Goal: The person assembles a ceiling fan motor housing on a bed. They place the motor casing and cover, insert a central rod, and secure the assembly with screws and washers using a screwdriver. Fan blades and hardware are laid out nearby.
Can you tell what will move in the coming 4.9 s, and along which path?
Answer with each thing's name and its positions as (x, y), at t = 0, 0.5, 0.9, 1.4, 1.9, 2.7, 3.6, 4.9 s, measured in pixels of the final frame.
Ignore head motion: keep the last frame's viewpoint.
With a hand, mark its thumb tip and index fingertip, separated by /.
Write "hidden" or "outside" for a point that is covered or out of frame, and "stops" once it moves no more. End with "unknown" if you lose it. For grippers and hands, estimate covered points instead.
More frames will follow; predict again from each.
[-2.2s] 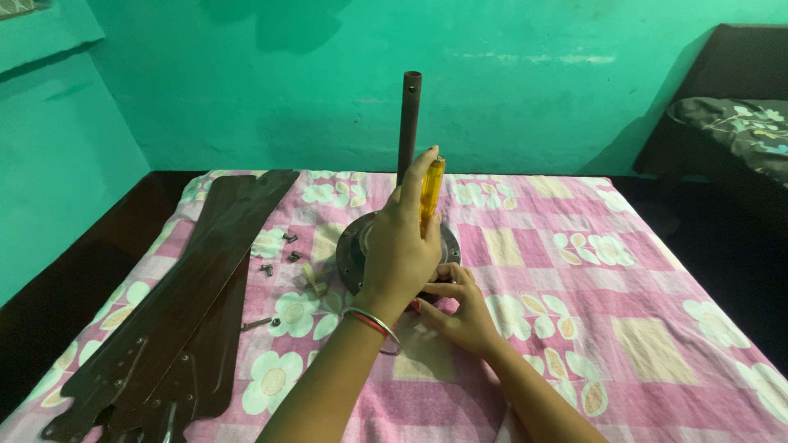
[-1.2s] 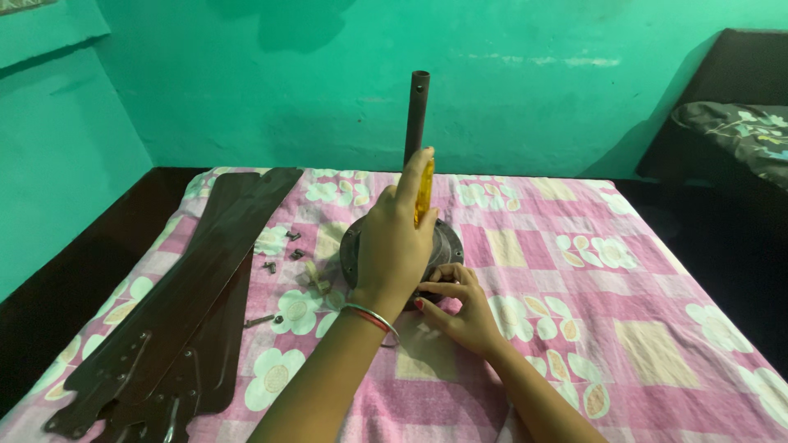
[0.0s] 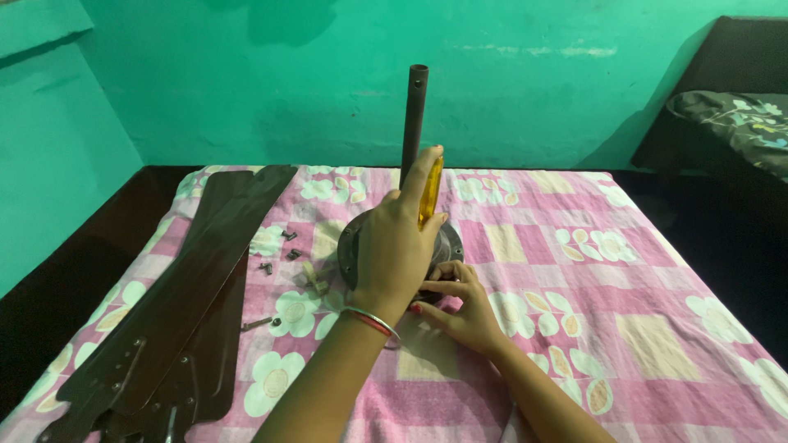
yellow-handled screwdriver: (426, 214) (440, 214) (363, 211) (401, 361) (392, 365) stops
left hand: (442, 217)/(431, 150) (449, 218)/(450, 150) (377, 212)/(320, 154) (409, 378)/(410, 358) (336, 294)/(349, 270) (344, 298)/(356, 276) (355, 302)/(365, 281) (368, 307)/(374, 292)
right hand: (420, 308)/(418, 284) (418, 311)/(415, 289) (417, 310)/(414, 285) (442, 306)/(423, 286) (395, 309)/(378, 287) (427, 315)/(424, 290) (437, 305)/(431, 282) (449, 291)/(449, 274)

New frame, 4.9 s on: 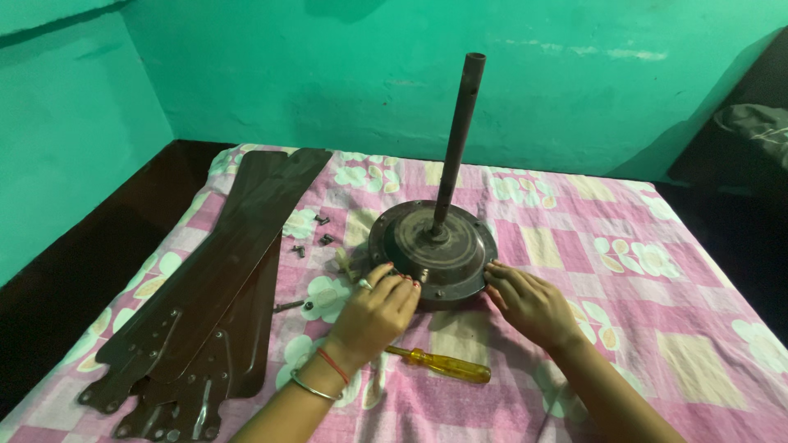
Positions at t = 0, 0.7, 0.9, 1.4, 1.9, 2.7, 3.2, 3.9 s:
small cream plastic clip: (346, 265) (346, 265) (346, 265) (346, 265) hidden hidden hidden (384, 234)
left hand: (407, 299)/(414, 284) (402, 297)/(410, 280) (418, 306)/(406, 280) (276, 242)/(276, 236) (306, 269)/(307, 257) (326, 250)/(330, 248) (357, 275)/(350, 259) (379, 256)/(367, 240)
right hand: (486, 290)/(488, 273) (485, 289)/(487, 269) (489, 287)/(485, 270) (395, 265)/(387, 257) (353, 275)/(330, 261) (334, 254)/(322, 240) (388, 246)/(380, 236) (482, 252)/(480, 238)

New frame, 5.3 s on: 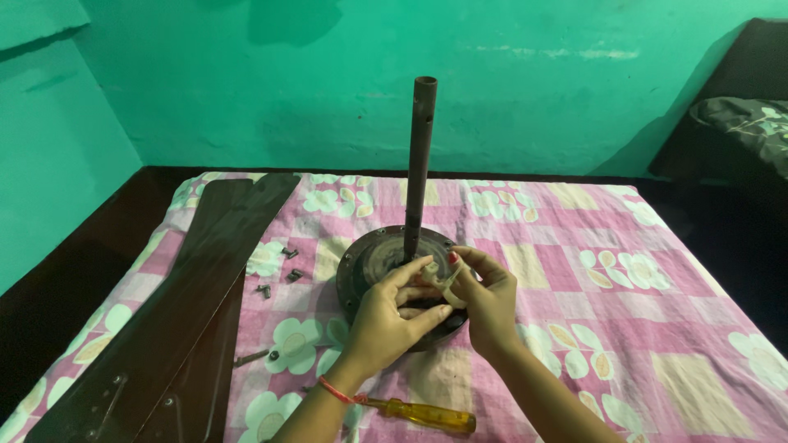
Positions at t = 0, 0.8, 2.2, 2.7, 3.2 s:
small cream plastic clip: (442, 281) (413, 285) (401, 261) stops
left hand: (445, 309)/(434, 258) (420, 289)/(419, 275) (402, 265)/(398, 250) (405, 269)/(401, 252) (402, 272)/(400, 257)
right hand: (453, 261)/(449, 253) (450, 263)/(445, 256) (423, 275)/(420, 263) (424, 271)/(429, 255) (427, 268)/(429, 247)

